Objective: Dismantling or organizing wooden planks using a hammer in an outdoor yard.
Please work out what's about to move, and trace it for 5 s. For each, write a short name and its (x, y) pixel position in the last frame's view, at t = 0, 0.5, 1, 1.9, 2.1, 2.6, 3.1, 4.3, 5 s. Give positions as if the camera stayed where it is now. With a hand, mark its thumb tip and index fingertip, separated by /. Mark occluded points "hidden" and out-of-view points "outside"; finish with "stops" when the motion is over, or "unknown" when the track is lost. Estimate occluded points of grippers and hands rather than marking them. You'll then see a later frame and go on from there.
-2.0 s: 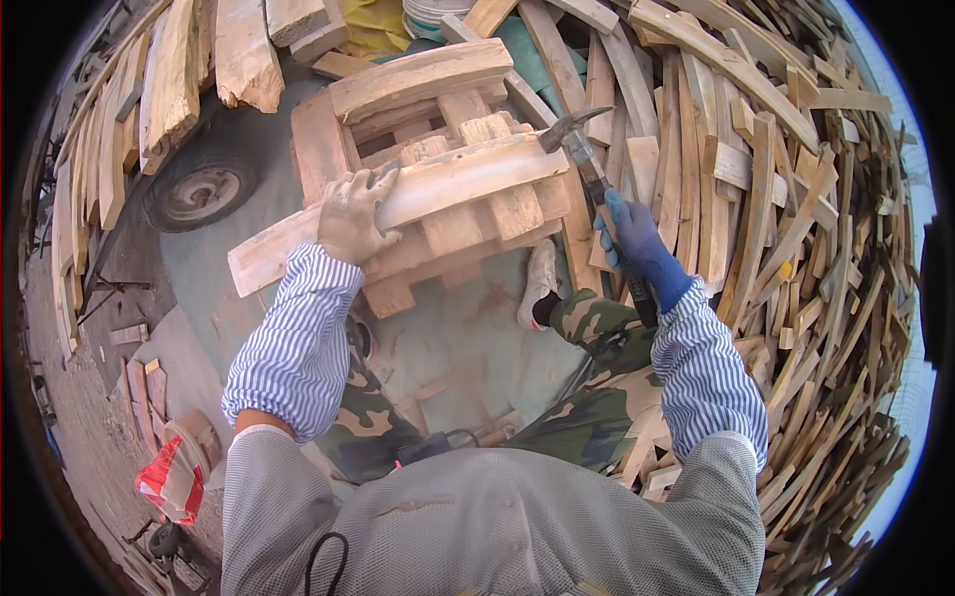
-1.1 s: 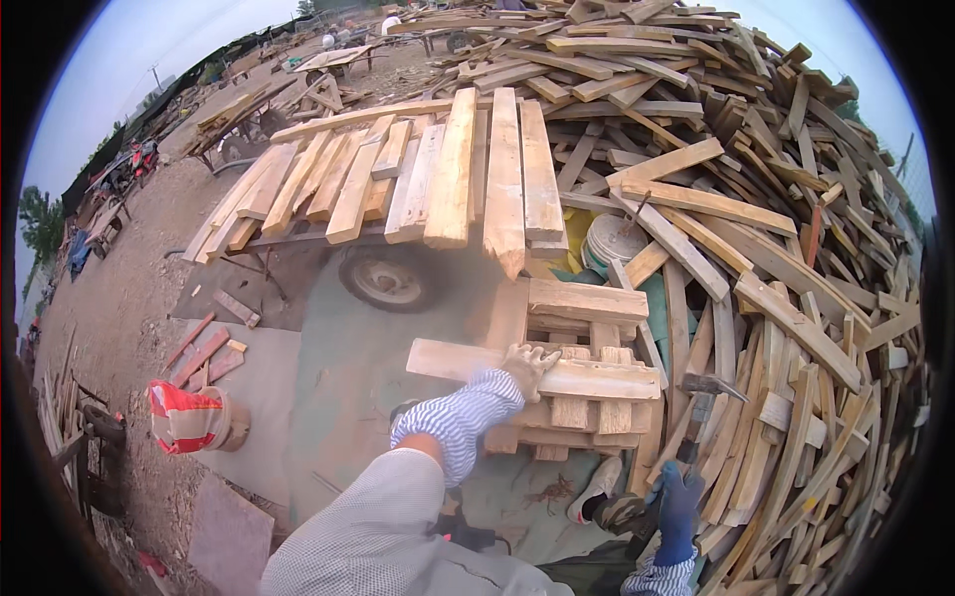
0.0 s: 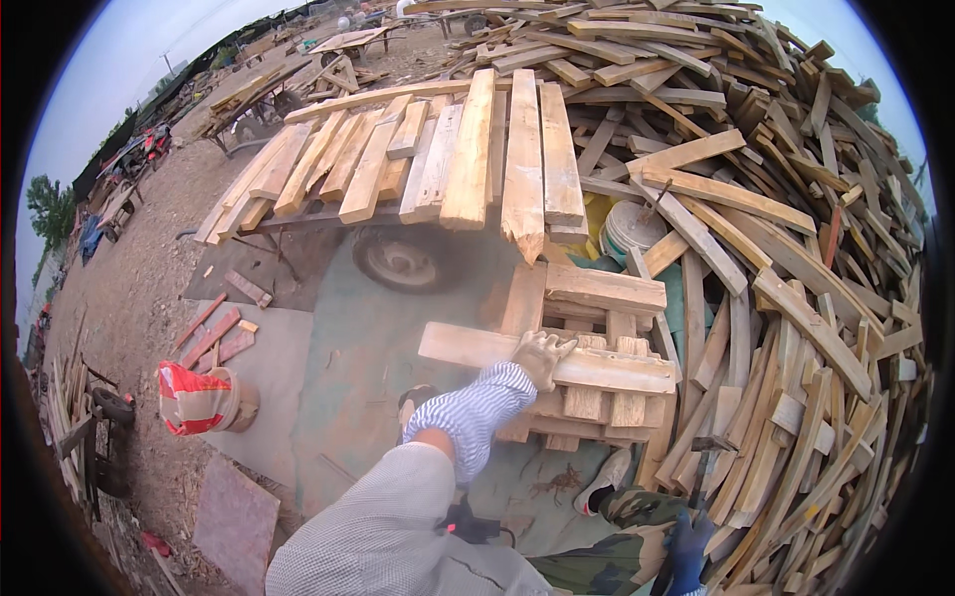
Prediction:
claw hammer: (692, 514) (709, 442) (707, 402) (705, 425) (724, 406) (721, 434) (704, 413) (699, 453) (634, 467)
long pale wooden plank: (549, 362) (558, 353) (556, 357) (556, 360) (549, 355) (546, 361) (569, 374) (550, 372) (542, 362)
right hand: (682, 513)/(682, 507) (694, 450)/(694, 458) (692, 417)/(701, 420) (695, 423)/(693, 429) (711, 410)/(709, 417) (711, 443)/(715, 442) (707, 416)/(711, 414) (704, 453)/(693, 455) (613, 468)/(609, 469)

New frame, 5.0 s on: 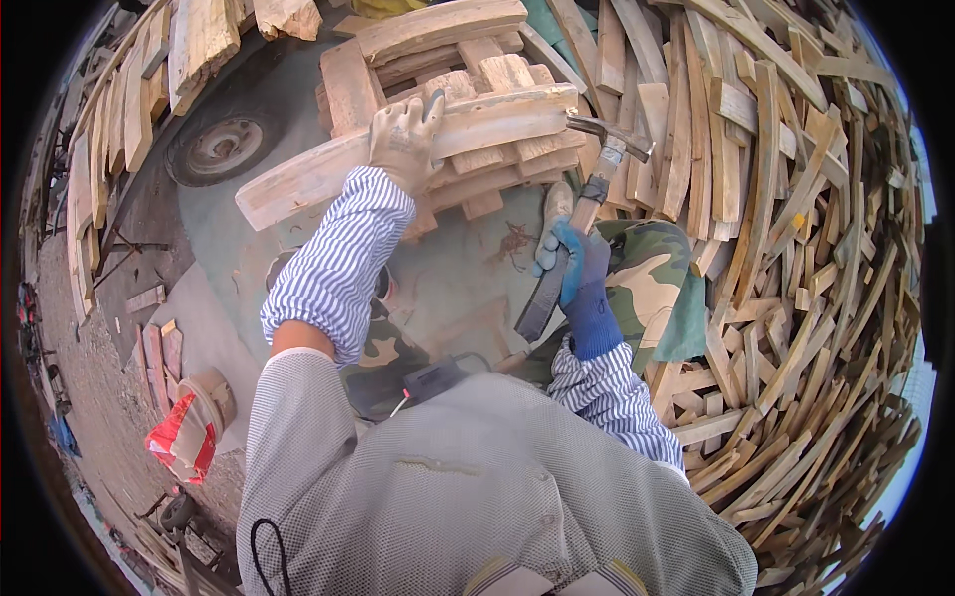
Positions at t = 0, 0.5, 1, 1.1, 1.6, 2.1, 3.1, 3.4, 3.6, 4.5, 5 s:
claw hammer: (583, 213) (558, 256) (588, 203) (580, 206) (571, 232) (580, 240) (577, 224) (543, 224) (550, 188) (581, 106) (575, 27)
long pale wooden plank: (409, 142) (411, 141) (405, 146) (402, 151) (404, 167) (403, 169) (420, 167) (418, 147) (411, 137) (395, 128) (389, 141)
left hand: (439, 158)/(439, 98) (442, 158)/(432, 89) (408, 153)/(410, 131) (413, 155)/(417, 134) (423, 173)/(434, 150) (421, 173)/(432, 141) (431, 185)/(434, 151) (415, 146)/(426, 129) (407, 136)/(418, 122) (413, 141)/(395, 112) (406, 144)/(396, 123)
right hand: (557, 224)/(554, 225) (540, 268)/(536, 264) (579, 218)/(566, 208) (572, 223)/(560, 216) (563, 236)/(542, 233) (572, 246)/(557, 242) (585, 217)/(544, 212) (529, 234)/(511, 224) (541, 195)/(524, 194) (561, 145)/(560, 132) (550, 77)/(548, 68)

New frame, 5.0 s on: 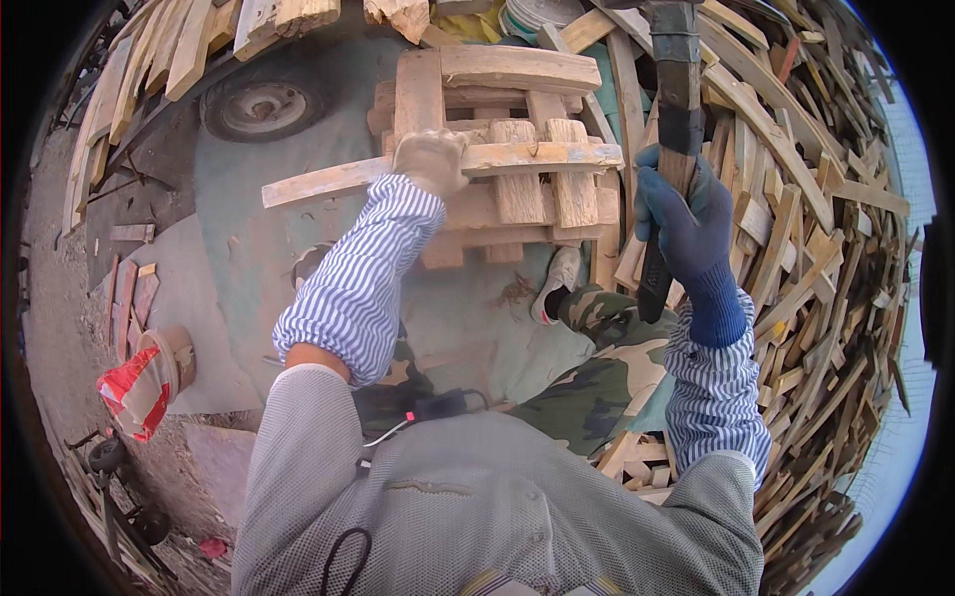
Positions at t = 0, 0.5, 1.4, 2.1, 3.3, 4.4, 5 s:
claw hammer: (676, 142) (660, 153) (600, 249) (587, 229) (670, 288) (662, 282) (674, 335)
left hand: (460, 172)/(457, 148) (453, 168)/(449, 146) (469, 181)/(462, 134) (475, 168)/(475, 118) (314, 207)/(337, 136) unknown
right hand: (642, 178)/(637, 165) (623, 180)/(617, 178) (577, 279)/(577, 272) (601, 289)/(609, 272) (651, 342)/(651, 343) (632, 326)/(631, 327) (637, 372)/(637, 371)

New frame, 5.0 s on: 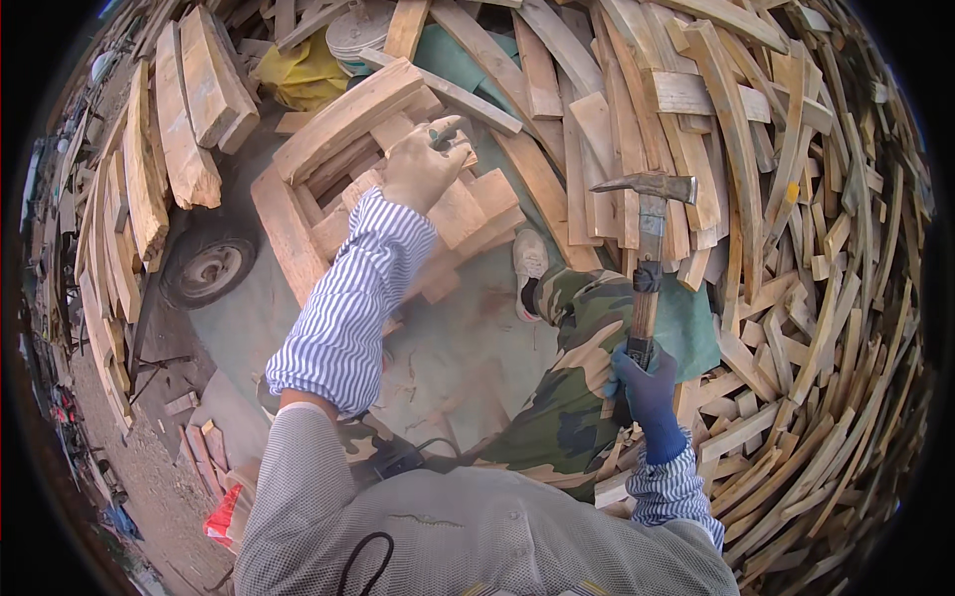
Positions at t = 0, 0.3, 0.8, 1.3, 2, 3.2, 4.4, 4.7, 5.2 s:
claw hammer: (645, 291) (632, 296) (644, 280) (638, 264) (631, 276) (697, 367) (531, 165) (530, 122) (496, 130)
grey-white wooden plank: (443, 91) (426, 93) (447, 85) (338, 69) (366, 184) (343, 189) (372, 248) stops
left hand: (463, 148)/(453, 120) (514, 136)/(515, 125) (516, 90)/(504, 89) (241, 82)/(268, 71) (384, 304)/(340, 257) (318, 276)/(290, 249) (368, 258)/(360, 240) stops
right hand: (617, 356)/(619, 353) (604, 368)/(607, 367) (611, 349)/(614, 345) (617, 342)/(616, 339) (615, 335)/(614, 330) (659, 421)/(660, 416) (511, 167)/(525, 150) (538, 142)/(527, 117) (520, 136)/(509, 120)

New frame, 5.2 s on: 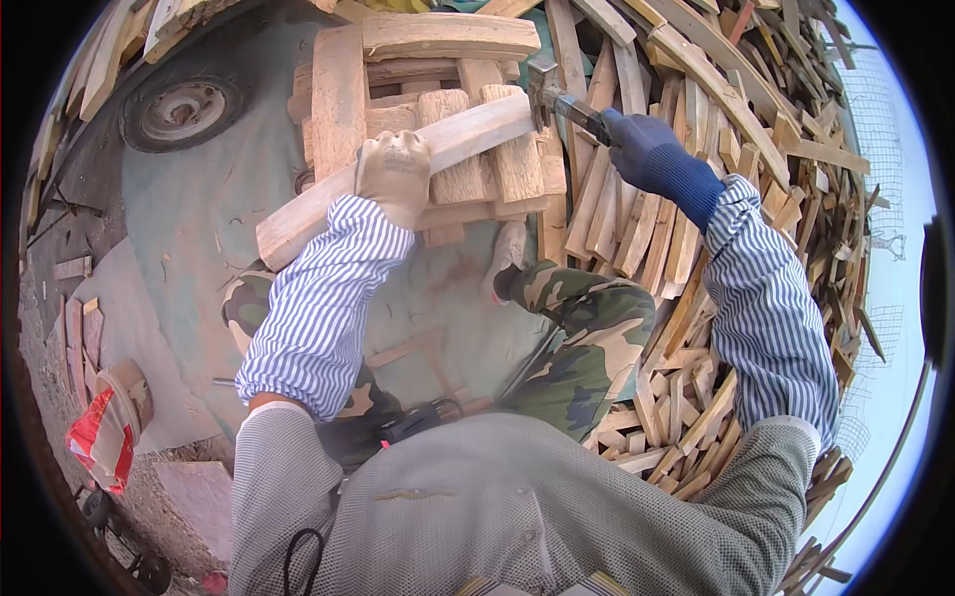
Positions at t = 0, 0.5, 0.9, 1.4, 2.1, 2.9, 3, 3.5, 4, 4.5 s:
claw hammer: (604, 128) (618, 95) (647, 79) (629, 162) (672, 130) (626, 144) (593, 175) (599, 285) (602, 181) (573, 191)
grey-white wooden plank: (397, 162) (405, 160) (388, 141) (398, 153) (395, 146) (384, 138) (405, 132) (415, 108) (411, 135) (415, 135)
left hand: (415, 164)/(415, 145) (410, 178)/(415, 148) (394, 153)/(392, 131) (401, 158)/(398, 137) (400, 150)/(399, 132) (386, 143)/(389, 127) (400, 138)/(403, 121) (324, 170)/(302, 124) (316, 197)/(299, 150) (324, 198)/(300, 150)
right hand: (621, 144)/(618, 128) (632, 99)/(626, 94) (646, 99)/(647, 92) (614, 145)/(606, 134) (645, 126)/(637, 114) (601, 145)/(597, 147) (571, 163)/(574, 164) (595, 301)/(574, 290) (587, 189)/(588, 190) (560, 198)/(558, 198)

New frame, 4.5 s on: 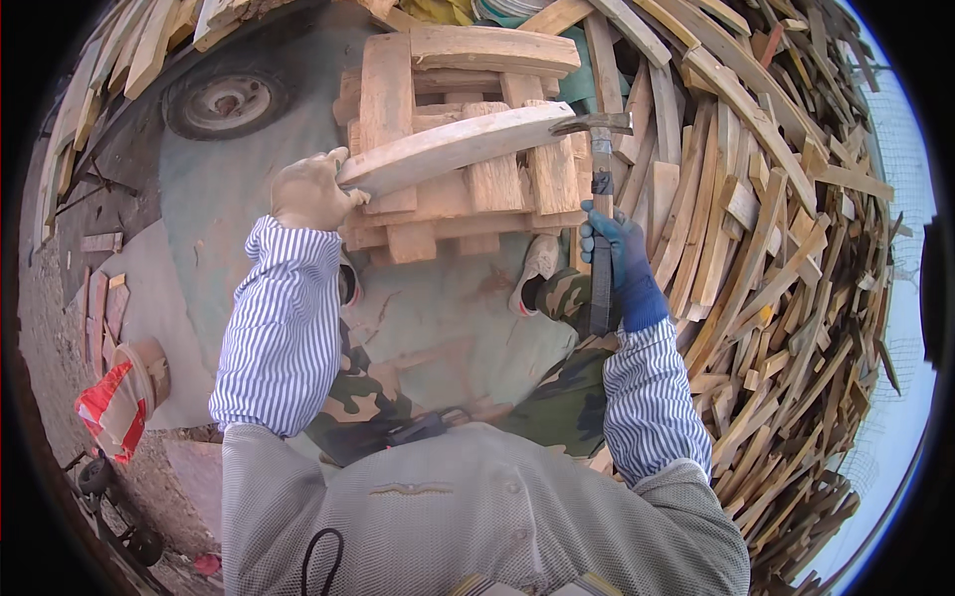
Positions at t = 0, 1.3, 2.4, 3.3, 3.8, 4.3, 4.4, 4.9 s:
claw hammer: (601, 209) (623, 207) (564, 236) (554, 246) (601, 292) (659, 308) (668, 314) (658, 286)
grey-white wooden plank: (452, 146) (446, 157) (457, 148) (439, 157) (477, 195) hidden hidden hidden
left hand: (362, 200)/(341, 153) (363, 206)/(347, 164) (360, 195)/(343, 154) (382, 200)/(350, 162) (439, 288)/(419, 208) unknown
right hand: (588, 215)/(587, 215) (614, 201)/(603, 205) (537, 269)/(532, 266) (547, 271)/(529, 268) (595, 302)/(577, 299) (622, 357)/(615, 342) (616, 366)/(614, 349) (653, 273)/(640, 272)

